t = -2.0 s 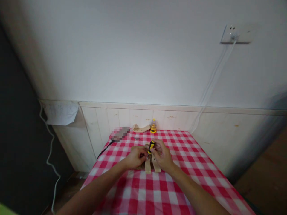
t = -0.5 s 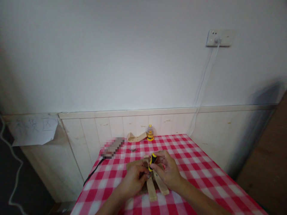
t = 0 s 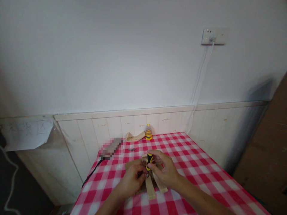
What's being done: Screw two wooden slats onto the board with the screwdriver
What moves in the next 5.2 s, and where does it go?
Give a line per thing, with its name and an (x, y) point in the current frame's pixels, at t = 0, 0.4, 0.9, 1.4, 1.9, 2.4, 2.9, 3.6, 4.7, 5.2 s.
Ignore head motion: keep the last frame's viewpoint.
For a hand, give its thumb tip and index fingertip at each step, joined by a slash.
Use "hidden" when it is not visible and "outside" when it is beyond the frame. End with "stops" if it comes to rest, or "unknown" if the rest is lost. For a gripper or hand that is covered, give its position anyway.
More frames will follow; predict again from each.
yellow and black screwdriver: (149, 163) (148, 164) (162, 149) (165, 154) (165, 154) (164, 155) (163, 156) (160, 155) (162, 162) (162, 162)
left hand: (146, 174)/(148, 178) (146, 174)/(148, 179) (144, 169)/(147, 170) (120, 159)/(119, 156) (114, 154)/(107, 147) (113, 154)/(104, 146) (127, 149)/(130, 148) (127, 150)/(128, 152) (149, 160)/(146, 163) (145, 161)/(144, 156)
right hand: (150, 163)/(147, 152) (150, 163)/(147, 154) (162, 147)/(164, 140) (164, 148)/(163, 142) (164, 148)/(163, 142) (164, 149)/(162, 143) (162, 152)/(159, 145) (160, 154)/(156, 146) (149, 163)/(146, 163) (152, 157)/(147, 158)

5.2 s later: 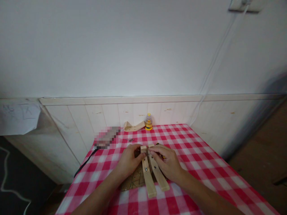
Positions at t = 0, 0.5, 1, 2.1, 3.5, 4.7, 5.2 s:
small metal screw: (149, 159) (152, 161) (154, 164) (159, 159) (158, 162) stops
left hand: (144, 153)/(144, 147) (144, 155)/(146, 154) (144, 159)/(146, 156) (141, 162)/(144, 157) stops
right hand: (153, 150)/(148, 151) (156, 151)/(154, 153) (157, 159)/(153, 159) (164, 153)/(160, 149) (161, 157)/(158, 153) stops

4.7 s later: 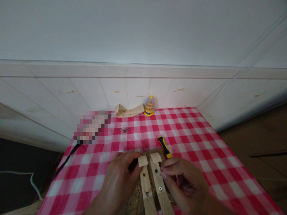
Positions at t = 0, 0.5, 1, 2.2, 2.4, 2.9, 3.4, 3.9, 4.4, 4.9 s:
small metal screw: (161, 173) (161, 173) (161, 172) (143, 171) (143, 171) (143, 172) (142, 173) (143, 173) stops
right hand: (168, 172)/(164, 176) (168, 172)/(165, 176) (168, 171)/(166, 175) (148, 172)/(143, 178) (147, 172)/(143, 178) (147, 173)/(143, 178) (148, 172)/(143, 179) (148, 175)/(141, 179) (170, 141)/(166, 139) (164, 143)/(161, 143)

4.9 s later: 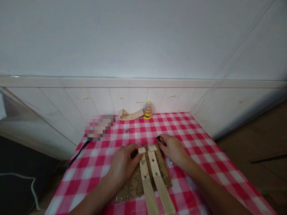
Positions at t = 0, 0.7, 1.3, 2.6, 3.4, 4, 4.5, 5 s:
yellow and black screwdriver: (161, 142) (159, 155) (154, 157) (150, 158) (147, 161) (145, 162) (145, 158) (144, 159)
left hand: (140, 152)/(140, 152) (143, 149)/(141, 149) (139, 149)/(139, 141) (143, 159)/(144, 160) (143, 158)/(144, 161) (143, 158)/(146, 158) stops
right hand: (160, 140)/(158, 141) (159, 143)/(157, 130) (156, 149)/(160, 138) (153, 150)/(153, 139) (148, 153)/(148, 139) (148, 154)/(143, 142) (145, 150)/(144, 138) (147, 152)/(144, 138)

